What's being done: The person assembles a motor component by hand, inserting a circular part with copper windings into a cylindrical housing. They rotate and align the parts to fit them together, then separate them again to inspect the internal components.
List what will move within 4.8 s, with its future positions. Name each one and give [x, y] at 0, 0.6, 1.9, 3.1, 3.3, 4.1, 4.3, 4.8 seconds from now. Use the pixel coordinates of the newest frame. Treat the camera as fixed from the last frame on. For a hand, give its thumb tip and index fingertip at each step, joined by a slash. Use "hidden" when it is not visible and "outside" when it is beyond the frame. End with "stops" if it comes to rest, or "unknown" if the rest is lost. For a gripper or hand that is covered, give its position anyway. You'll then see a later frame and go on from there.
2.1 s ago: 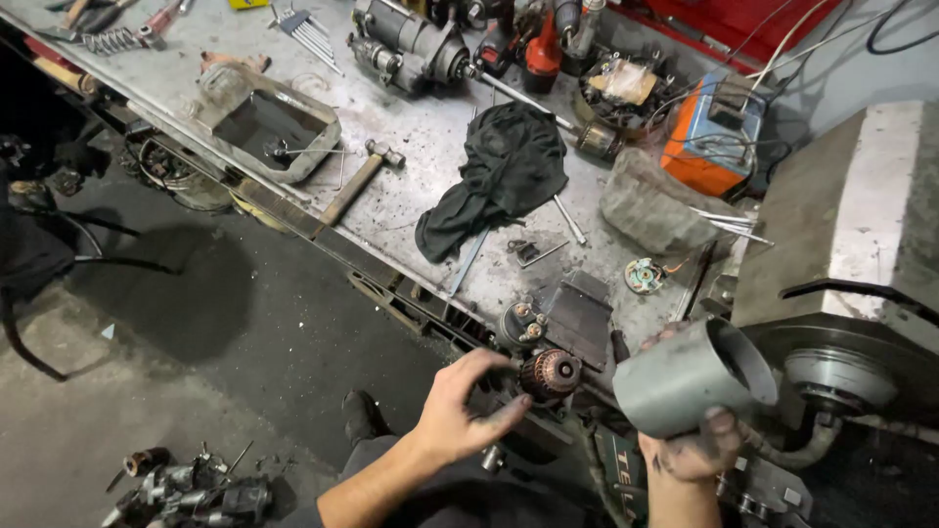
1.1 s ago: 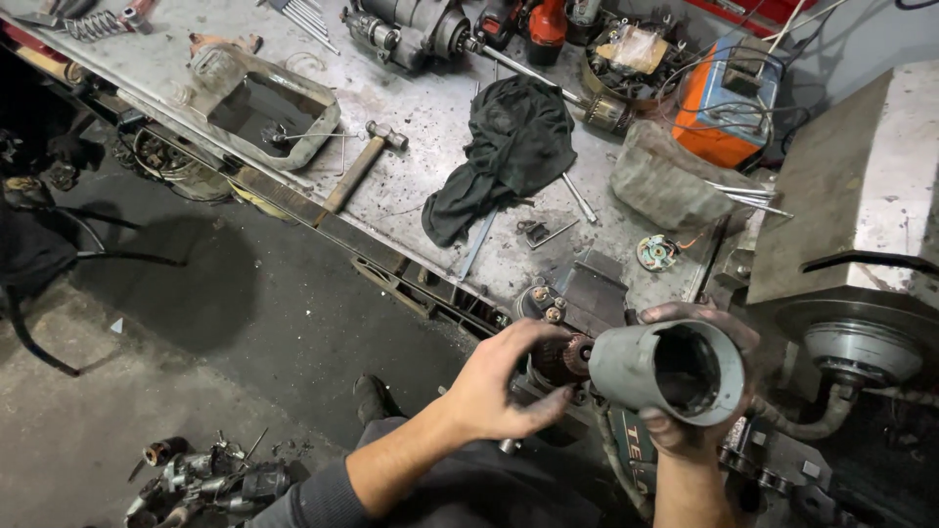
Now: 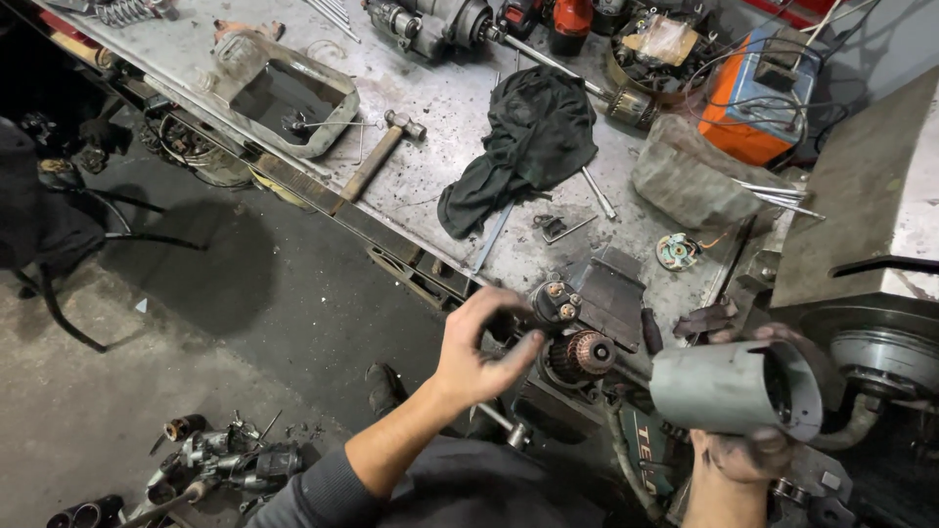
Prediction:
gray cylindrical motor housing: [732, 389] [634, 367] [585, 358] [589, 345] [592, 344] [603, 351] [606, 348] [617, 360]
left hand: [536, 336]/[522, 309] [575, 420]/[596, 331] [552, 280]/[573, 249] [577, 311]/[603, 286] [580, 314]/[601, 281] [593, 325]/[608, 293] [574, 332]/[602, 281] [482, 312]/[484, 297]
right hand: [772, 431]/[782, 349] [602, 420]/[658, 315] [573, 378]/[608, 303] [584, 369]/[649, 331] [582, 363]/[652, 325] [577, 369]/[624, 317] [578, 367]/[623, 313] [656, 368]/[688, 295]

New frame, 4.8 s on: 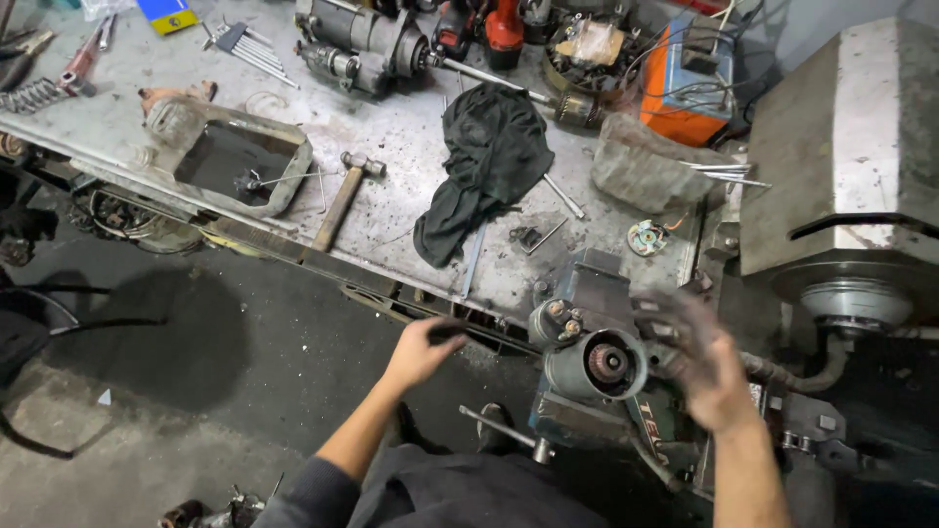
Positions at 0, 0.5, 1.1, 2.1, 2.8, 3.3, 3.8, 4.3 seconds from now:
gray cylindrical motor housing: [597, 367] [597, 367] [597, 367] [597, 367] [618, 382] stops
round brush holder end cap with copper lead: [646, 238] [646, 238] [649, 244] [730, 376] [740, 417] [765, 431] [751, 426] [746, 435]
left hand: [462, 340]/[462, 324] [351, 448]/[343, 451] [354, 448]/[346, 449] [555, 346]/[555, 330] [593, 419]/[636, 346] [581, 346]/[597, 300] [565, 350]/[602, 308] [599, 423]/[623, 333]
right hand: [639, 372]/[655, 295] [655, 252]/[688, 249] [640, 250]/[680, 247] [773, 389]/[738, 356] [802, 425]/[751, 384] [841, 444]/[757, 394] [812, 424]/[741, 382] [806, 433]/[736, 398]

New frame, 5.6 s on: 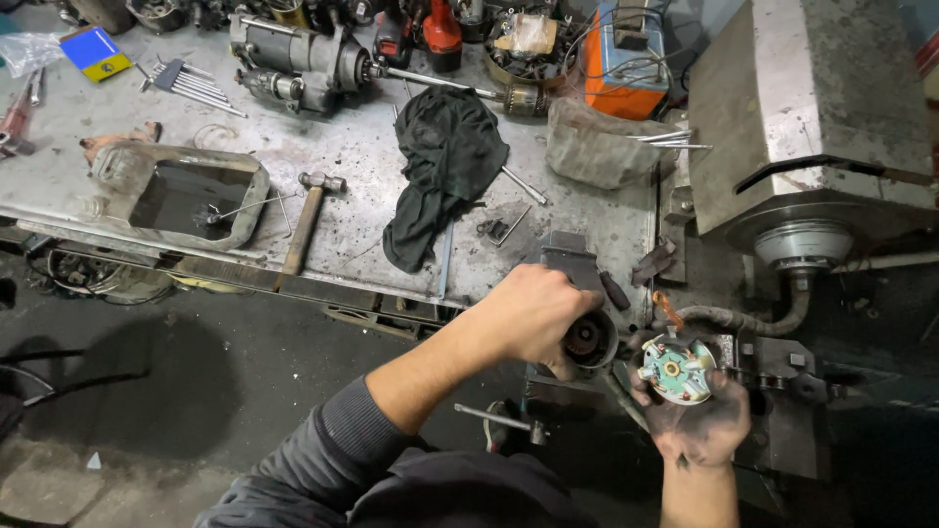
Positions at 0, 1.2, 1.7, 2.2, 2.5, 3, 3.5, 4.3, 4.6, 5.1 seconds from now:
gray cylindrical motor housing: [585, 340] [552, 343] stops
round brush holder end cap with copper lead: [675, 368] [605, 332] [617, 338] [609, 325] [599, 323] [604, 327] [599, 336] [628, 304] [629, 301] [620, 294]
left hand: [559, 374]/[579, 309] [544, 283]/[549, 283] [565, 287]/[560, 273] [558, 286]/[545, 269] [553, 278]/[547, 265] [557, 300]/[562, 276] [569, 358]/[584, 297] [591, 290]/[576, 283] [593, 282]/[580, 279] [586, 270]/[573, 278]
right hand: [722, 374]/[661, 331] [555, 363]/[603, 281] [568, 364]/[627, 292] [569, 345]/[607, 283] [569, 341]/[600, 279] [588, 362]/[616, 286] [585, 369]/[612, 297] [673, 305]/[657, 331] [675, 297]/[651, 322] [651, 309]/[634, 292]

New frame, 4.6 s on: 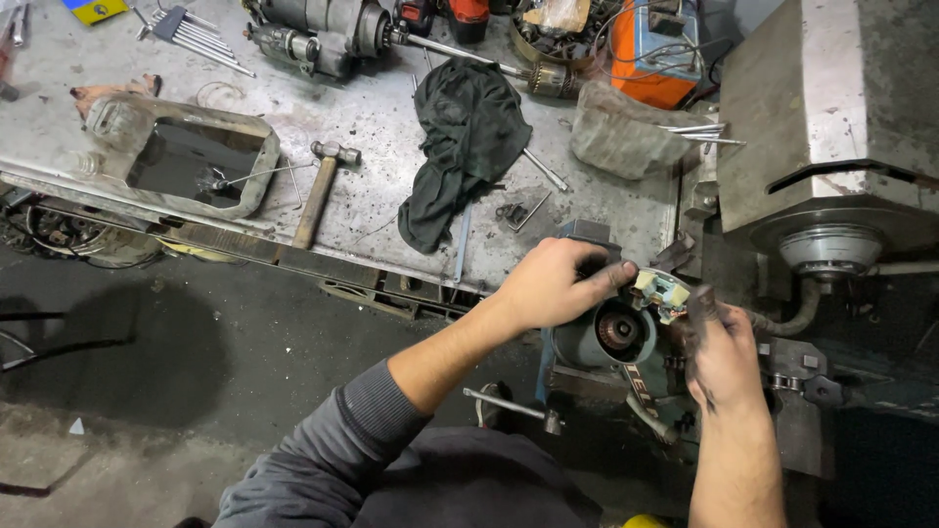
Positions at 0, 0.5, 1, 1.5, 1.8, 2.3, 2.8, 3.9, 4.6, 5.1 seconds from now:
round brush holder end cap with copper lead: [662, 293] [654, 287] [660, 288] [656, 288] [655, 287] [657, 287] [656, 281] [662, 271] [636, 284] [511, 309]
left hand: [632, 273]/[613, 269] [626, 261]/[607, 267] [639, 294]/[645, 254] [633, 295]/[636, 257] [632, 294]/[638, 258] [632, 290]/[637, 257] [633, 288]/[640, 257] [645, 296]/[643, 255] [622, 311]/[618, 268] [508, 343]/[498, 310]
right hand: [707, 292]/[678, 315] [684, 304]/[664, 284] [690, 301]/[675, 278] [672, 295]/[668, 273] [674, 295]/[667, 275] [685, 299]/[677, 264] [690, 305]/[693, 292] [660, 297]/[692, 281] [637, 315]/[676, 292] [521, 344]/[544, 295]

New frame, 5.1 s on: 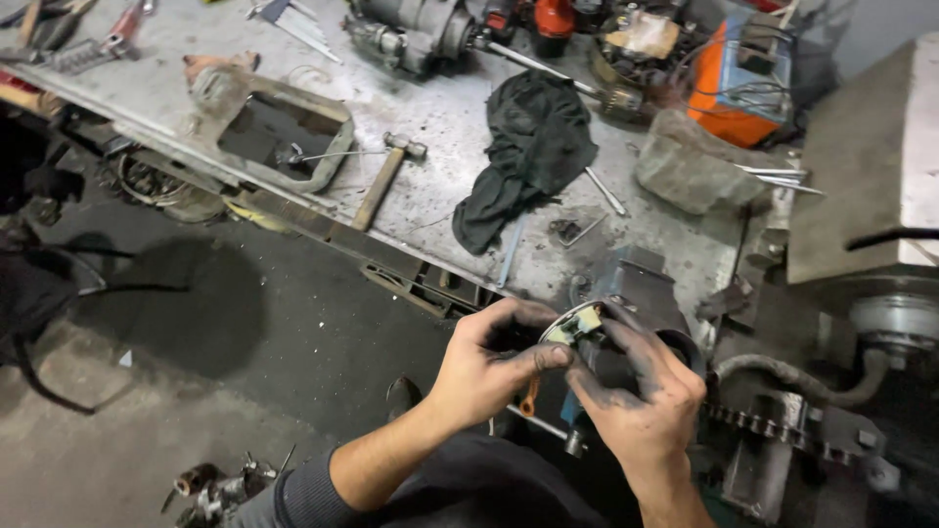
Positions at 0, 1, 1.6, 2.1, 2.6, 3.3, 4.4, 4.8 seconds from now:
round brush holder end cap with copper lead: [572, 327] [454, 316] [450, 313] [452, 318] [462, 335] [459, 337] [422, 330] [400, 332]
left hand: [566, 360]/[558, 325] [450, 340]/[444, 323] [442, 336]/[439, 320] [436, 324]/[439, 320] [448, 336]/[456, 315] [447, 340]/[452, 322] [391, 337]/[399, 316] [375, 345]/[383, 315]
right hand: [575, 364]/[609, 320] [445, 351]/[462, 306] [447, 350]/[462, 304] [452, 336]/[476, 304] [483, 331]/[480, 308] [474, 336]/[471, 313] [450, 328]/[453, 316] [428, 336]/[429, 320]

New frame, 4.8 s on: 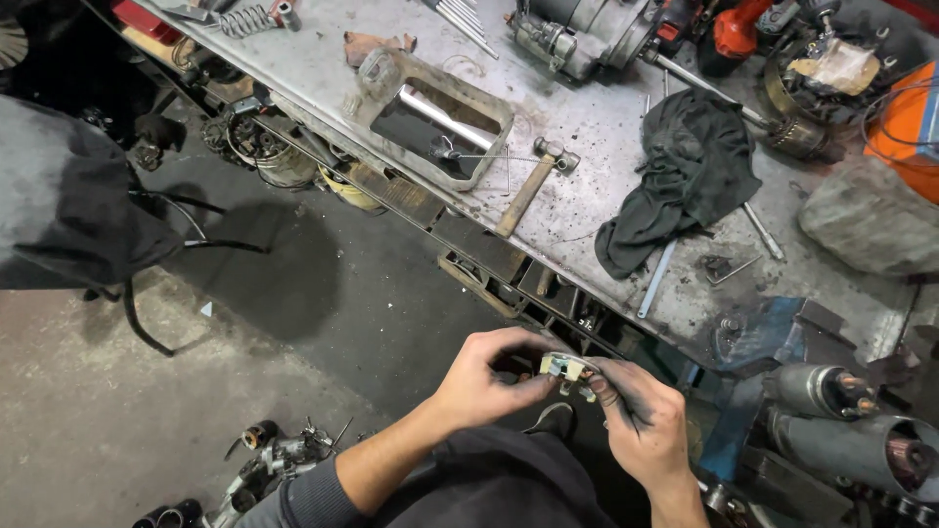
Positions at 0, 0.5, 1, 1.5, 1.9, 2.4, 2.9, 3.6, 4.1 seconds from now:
round brush holder end cap with copper lead: [568, 370] [568, 362] [578, 374] [708, 456] [934, 521] [919, 490] [910, 479] [913, 477] [917, 472]
left hand: [547, 382]/[555, 350] [541, 369]/[544, 349] [557, 386]/[558, 359] [688, 462]/[703, 427] outside [925, 512]/[927, 469] [922, 504]/[922, 456] [922, 498]/[912, 451] [937, 498]/[932, 452]
right hand: [594, 378]/[594, 360] [603, 382]/[599, 349] [607, 389]/[603, 364] [735, 467]/[728, 450] outside [910, 504]/[924, 489] [903, 495]/[912, 479] [904, 489]/[913, 472] [914, 488]/[924, 475]

